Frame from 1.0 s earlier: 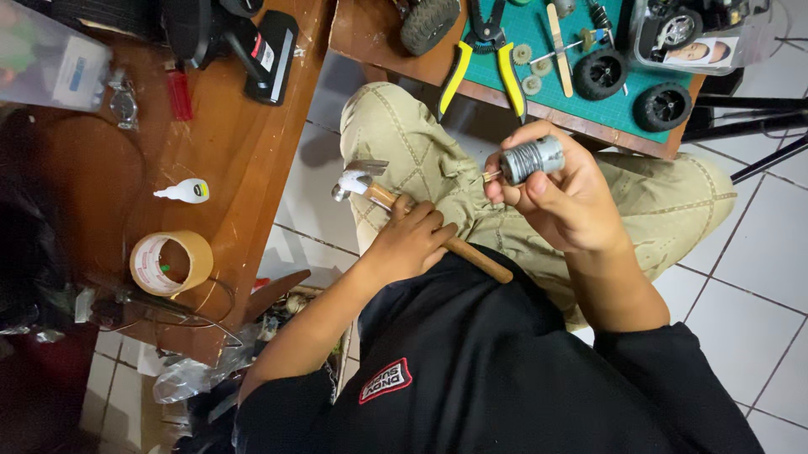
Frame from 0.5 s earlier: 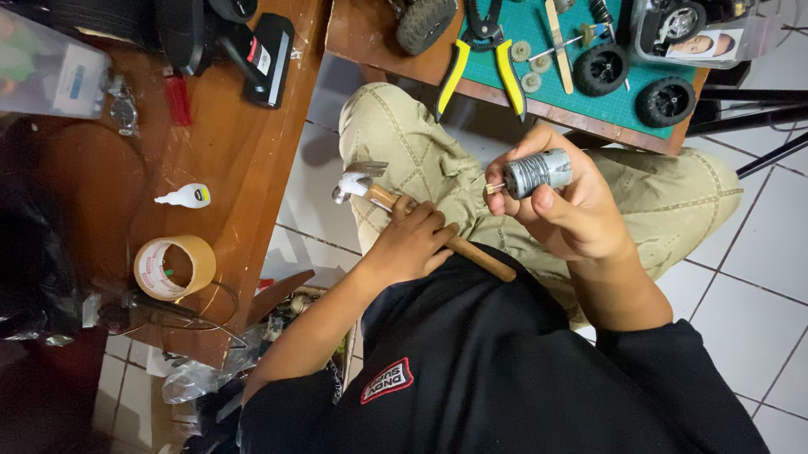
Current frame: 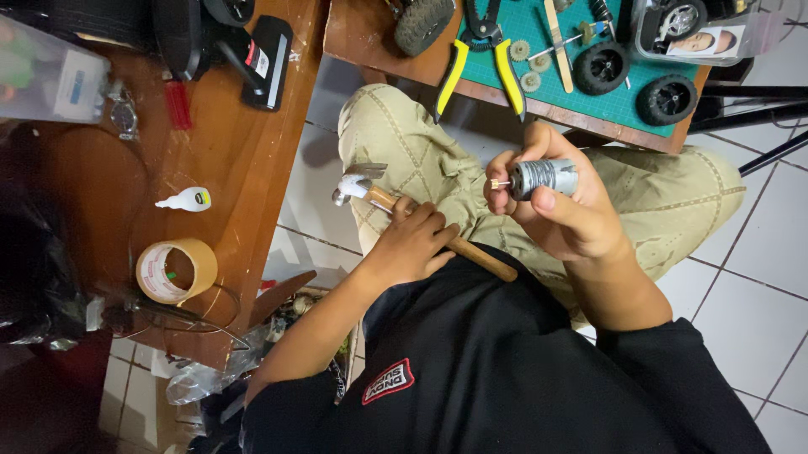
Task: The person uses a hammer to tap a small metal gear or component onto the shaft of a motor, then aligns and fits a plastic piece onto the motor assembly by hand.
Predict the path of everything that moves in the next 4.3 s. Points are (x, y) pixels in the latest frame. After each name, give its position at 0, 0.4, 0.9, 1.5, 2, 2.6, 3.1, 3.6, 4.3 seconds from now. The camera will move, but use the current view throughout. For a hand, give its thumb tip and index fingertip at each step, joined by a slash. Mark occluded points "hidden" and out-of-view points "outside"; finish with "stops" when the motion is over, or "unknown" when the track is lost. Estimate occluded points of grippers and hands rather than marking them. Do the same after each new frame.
wooden-handled claw hammer: (412, 216) (414, 216) (412, 216) (432, 232) (435, 215) (419, 202) (337, 197) (360, 200) (352, 178)
small gray cylindrical motor with gear: (540, 179) (537, 169) (517, 168) (504, 223) (508, 210) (502, 212) (535, 159) (551, 139) (478, 191)
left hand: (451, 259)/(456, 229) (463, 256)/(457, 228) (464, 221)/(453, 216) (464, 234)/(462, 230) (432, 215)/(428, 225) (433, 202)/(430, 200) (352, 203)/(341, 169) (383, 212)/(371, 179) (358, 199)/(353, 187)
right hand: (543, 199)/(531, 163) (539, 185)/(525, 153) (546, 176)/(499, 156) (510, 221)/(489, 216) (515, 214)/(499, 207) (501, 223)/(488, 216) (532, 171)/(520, 153) (547, 154)/(537, 136) (475, 202)/(464, 192)

